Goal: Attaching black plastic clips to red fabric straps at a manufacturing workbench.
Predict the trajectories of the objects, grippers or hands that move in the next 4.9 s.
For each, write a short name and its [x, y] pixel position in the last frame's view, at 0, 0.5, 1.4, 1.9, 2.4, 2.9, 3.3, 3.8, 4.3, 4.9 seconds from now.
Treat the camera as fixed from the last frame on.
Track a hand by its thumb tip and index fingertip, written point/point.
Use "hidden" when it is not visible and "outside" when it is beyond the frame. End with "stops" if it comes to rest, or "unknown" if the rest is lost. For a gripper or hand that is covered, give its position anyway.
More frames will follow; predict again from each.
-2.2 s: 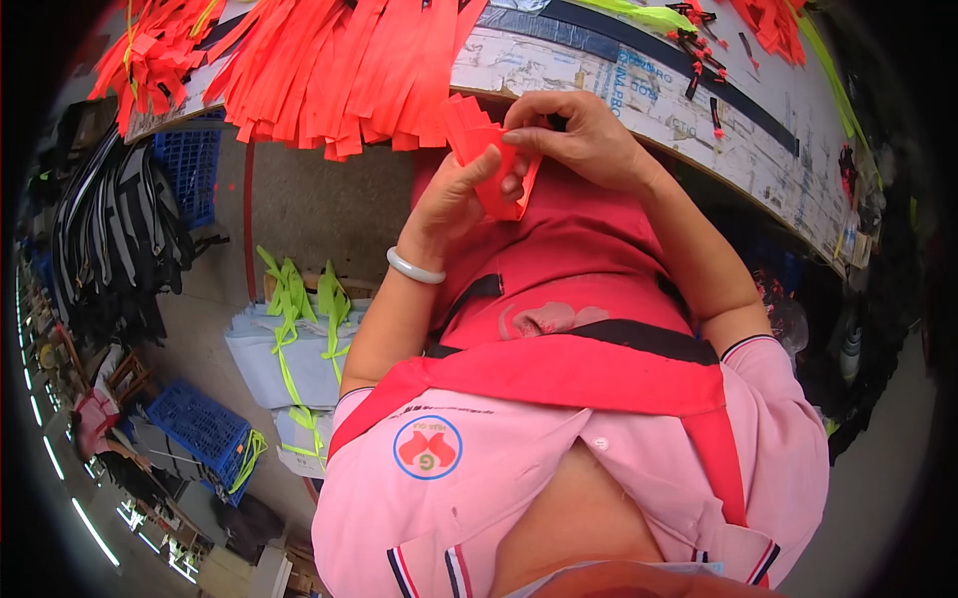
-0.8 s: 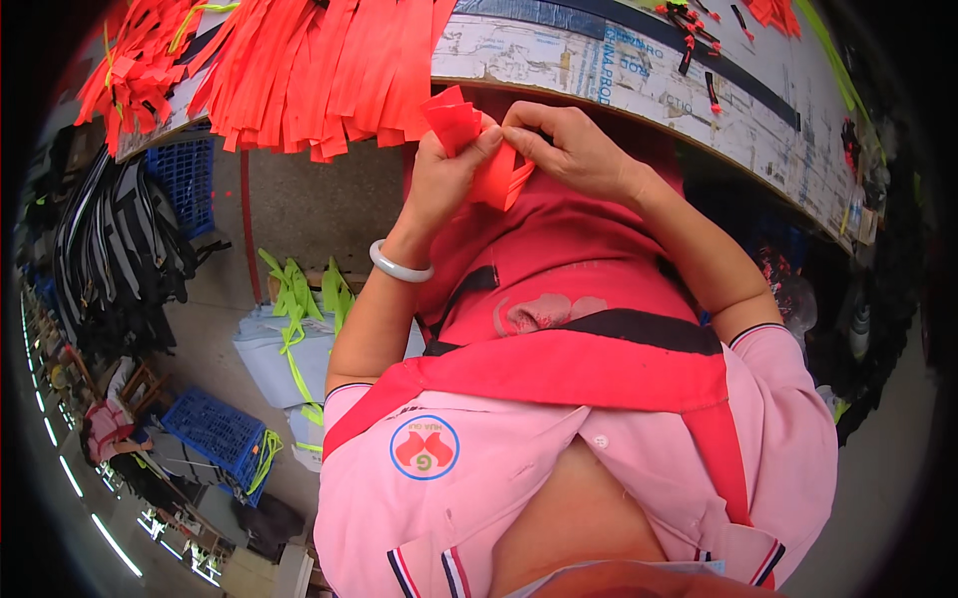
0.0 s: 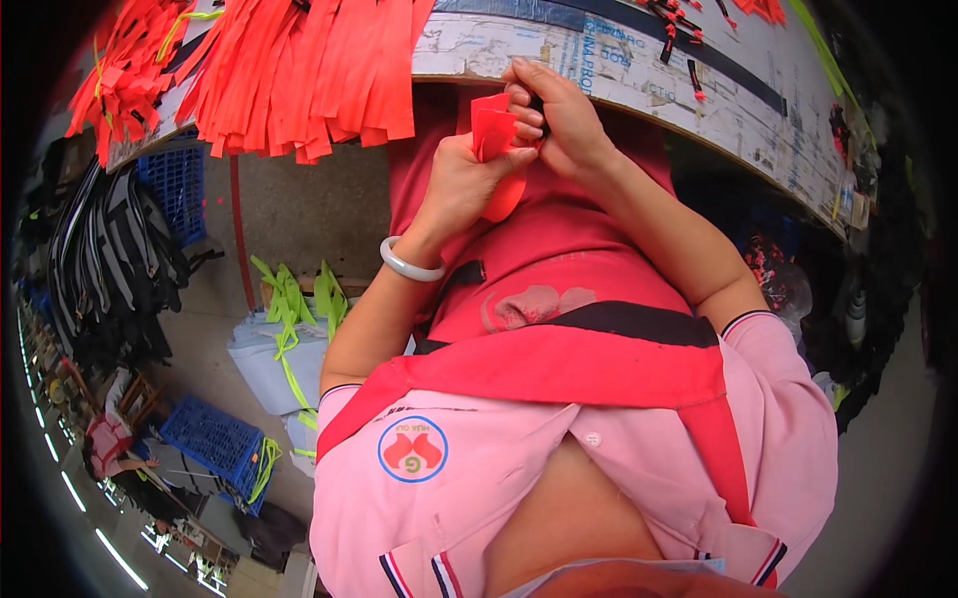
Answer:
bunch of red fabric straps: [494, 144] [464, 143] [457, 149] [469, 158] [464, 157] [464, 159] [460, 154] [433, 149] [434, 139] [436, 136]
black clip with red tip: [537, 111] [510, 107] [512, 143] [522, 145] [528, 141] [530, 137] [529, 135] [484, 177] [483, 167] [478, 168]
left hand: [530, 152]/[532, 144] [503, 145]/[505, 139] [491, 151]/[501, 141] [499, 164]/[505, 158] [496, 162]/[504, 155] [501, 166]/[504, 157] [497, 157]/[502, 154] [473, 146]/[478, 135] [469, 133]/[478, 126] [465, 134]/[480, 129]
right hand: [520, 63]/[508, 80] [513, 76]/[508, 97] [516, 141]/[508, 137] [517, 150]/[515, 146] [518, 148]/[508, 139] [510, 153]/[499, 148] [506, 148]/[497, 146] [524, 147]/[521, 132] [501, 140]/[498, 139] [506, 124]/[503, 127]

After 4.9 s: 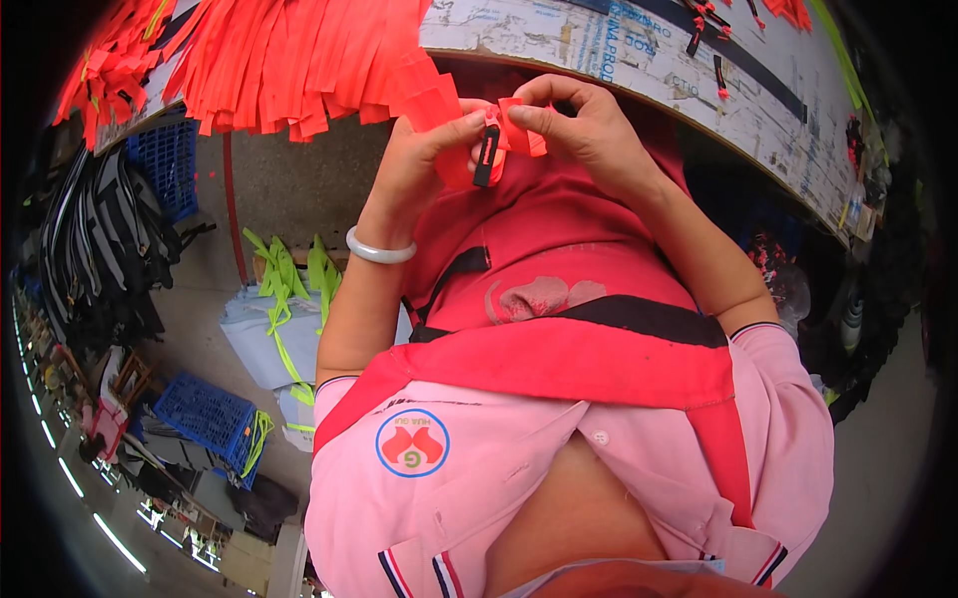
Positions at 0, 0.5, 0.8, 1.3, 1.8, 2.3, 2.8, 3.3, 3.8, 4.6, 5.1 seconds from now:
bunch of red fabric straps: [443, 117] [442, 120] [441, 118] [446, 126] [449, 133] [464, 137] [465, 128] [459, 129] [470, 128] [477, 136] [489, 106]
black clip with red tip: [486, 152] [490, 159] [496, 159] [508, 154] [502, 160] [512, 168] [505, 161] [510, 158] [517, 165] [516, 175] [553, 147]
left hand: [475, 116]/[490, 110] [481, 120]/[489, 117] [480, 122]/[491, 118] [491, 137]/[496, 126] [489, 141]/[500, 127] [498, 141]/[500, 136] [503, 131]/[504, 124] [500, 135]/[508, 120] [502, 137]/[504, 123] [512, 143]/[520, 135] [524, 110]/[533, 105]
right hand: [521, 109]/[517, 110] [514, 133]/[513, 132] [513, 128]/[512, 130] [507, 130]/[506, 117] [498, 145]/[502, 126] [501, 147]/[504, 131] [499, 140]/[504, 121] [508, 140]/[514, 121] [508, 144]/[513, 125] [514, 146]/[517, 127] [547, 108]/[547, 109]

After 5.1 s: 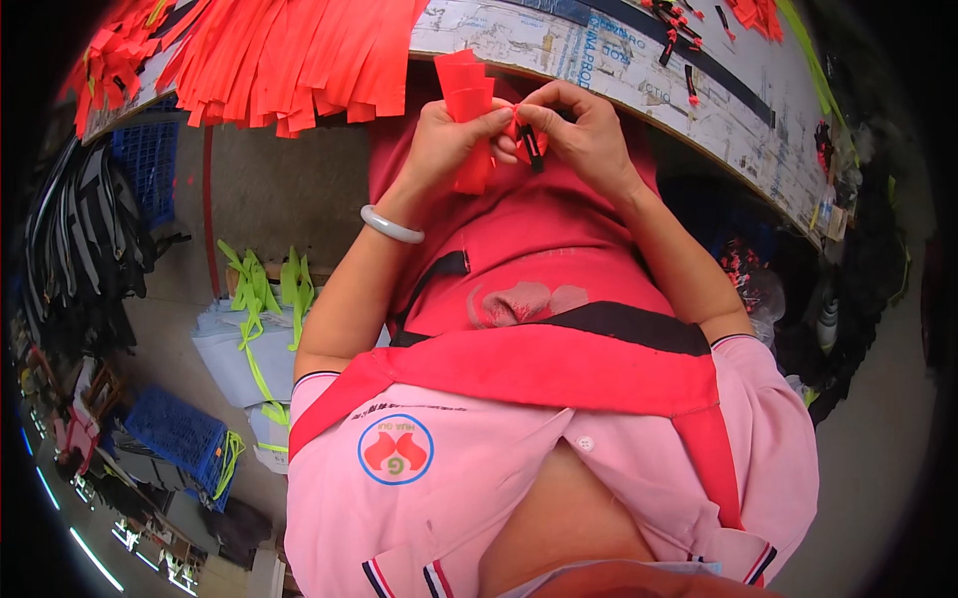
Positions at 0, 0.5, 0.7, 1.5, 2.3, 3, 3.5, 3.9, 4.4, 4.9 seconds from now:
bunch of red fabric straps: [470, 108] [529, 138] [529, 135] [451, 125] [421, 142] [444, 123] [431, 109] [452, 127] [470, 123] [452, 121]
black clip with red tip: [531, 147] [538, 111] [528, 105] [493, 170] hidden hidden hidden hidden hidden hidden
black clip with red tip: hidden hidden hidden hidden hidden hidden hidden hidden [536, 94] [491, 117]
red fabric strap: hidden hidden hidden [486, 127] [404, 18] stops
left hand: [504, 111]/[512, 108] [536, 91]/[549, 94] [535, 87]/[548, 89] [465, 102]/[468, 98] [427, 110]/[433, 110] [432, 95]/[464, 97] [448, 98]/[443, 90] [468, 113]/[468, 108] [499, 133]/[500, 126] [484, 126]/[483, 117]
right hand: [527, 109]/[526, 111] [547, 73]/[557, 80] [540, 61]/[547, 66] [496, 150]/[494, 141] [423, 34]/[421, 35] [468, 95]/[466, 96] [474, 82]/[470, 80] [482, 111]/[487, 123] [520, 51]/[510, 65] [490, 83]/[494, 96]

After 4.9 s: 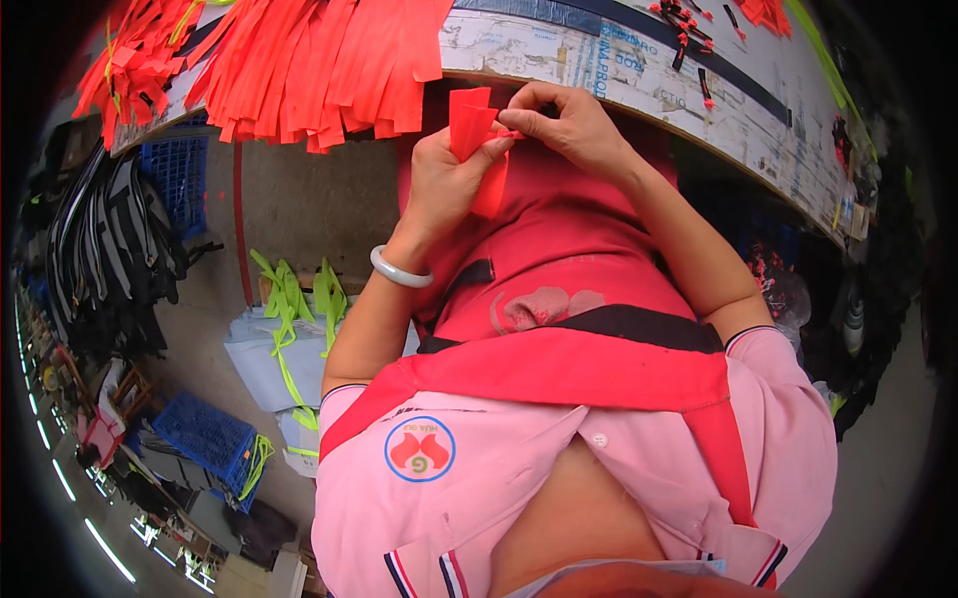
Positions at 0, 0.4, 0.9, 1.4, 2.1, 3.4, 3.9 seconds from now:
bunch of red fabric straps: [474, 138] [459, 139] [473, 142] [471, 142] [439, 129] [453, 141] [456, 148]
black clip with red tip: [512, 133] [505, 127] hidden hidden [506, 157] [501, 160] [518, 181]
left hand: [506, 142]/[504, 133] [492, 138]/[499, 126] [496, 139]/[507, 132] [499, 143]/[510, 138] [477, 128]/[489, 126] [491, 152]/[497, 139] [497, 156]/[501, 142]
right hand: [509, 100]/[514, 112] [512, 115]/[499, 116] [507, 125]/[503, 132] [502, 133]/[512, 139] [517, 121]/[506, 123] [503, 154]/[504, 135] [498, 161]/[501, 143]

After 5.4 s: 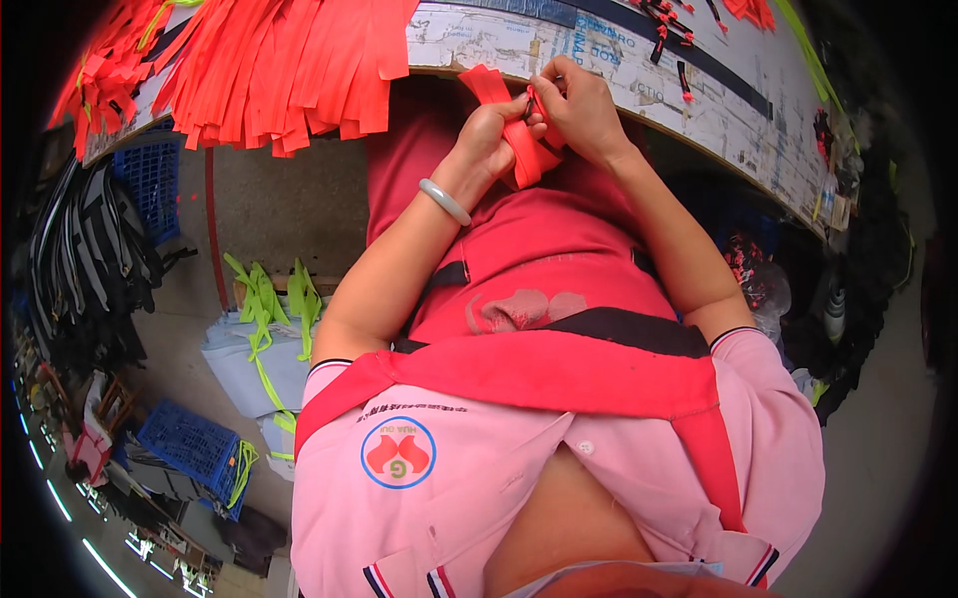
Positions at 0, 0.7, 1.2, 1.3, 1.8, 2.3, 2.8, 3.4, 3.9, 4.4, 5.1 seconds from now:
bunch of red fabric straps: [515, 132] [460, 107] [451, 121] [442, 124] [453, 125] [519, 177] [483, 153] [476, 160] [470, 154] [455, 135] [463, 120]
black clip with red tip: [530, 105] [504, 138] [494, 162] [502, 172] hidden hidden hidden hidden hidden hidden hidden
red fabric strap: hidden hidden hidden hidden [388, 140] outside outside [380, 15] [392, 20] stops
left hand: [520, 93]/[535, 95] [502, 95]/[504, 94] [495, 124]/[498, 122] [488, 126]/[493, 130] [510, 140]/[508, 132] [549, 203]/[551, 197] [519, 179]/[522, 182] [515, 183]/[519, 183] [501, 172]/[512, 177] [485, 147]/[494, 158] [465, 109]/[458, 100]
right hand: [536, 81]/[543, 81] [514, 105]/[517, 103] [496, 151]/[502, 137] [496, 150]/[505, 139] [488, 144]/[483, 131] outside [398, 88]/[412, 55] [386, 85]/[383, 51] [380, 107]/[382, 95] [458, 124]/[455, 114] [490, 94]/[486, 99]

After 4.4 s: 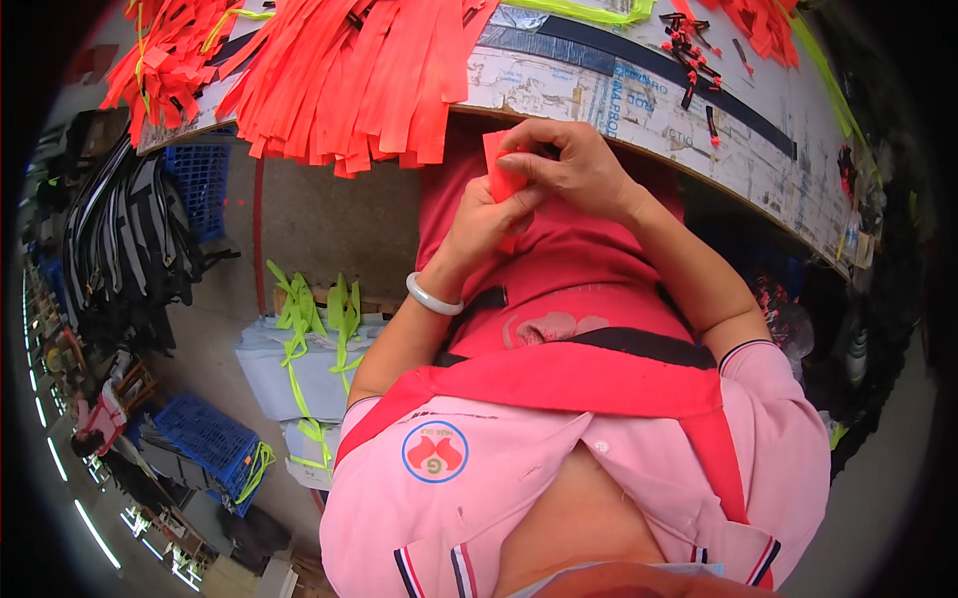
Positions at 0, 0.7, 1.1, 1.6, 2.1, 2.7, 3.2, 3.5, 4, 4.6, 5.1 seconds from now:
bunch of red fabric straps: [506, 173] [514, 161] [506, 175] [512, 174] [503, 172] [502, 178] [508, 191] [510, 191] [505, 187] [502, 186] [512, 193]
left hand: [531, 186]/[539, 197] [516, 151]/[511, 142] [524, 170]/[527, 168] [536, 163]/[541, 173] [532, 167]/[538, 169] [531, 175]/[537, 173] [538, 195]/[541, 186] [540, 191]/[543, 182] [534, 190]/[543, 185] [526, 183]/[535, 174] [532, 190]/[538, 183]
right hand: [510, 164]/[507, 155] [539, 140]/[535, 144] [543, 165]/[541, 162] [557, 154]/[542, 148] [565, 151]/[552, 151] [549, 170]/[536, 170] [559, 161]/[542, 153] [554, 161]/[538, 156] [550, 165]/[533, 159] [551, 174]/[544, 167] [547, 184]/[546, 176]

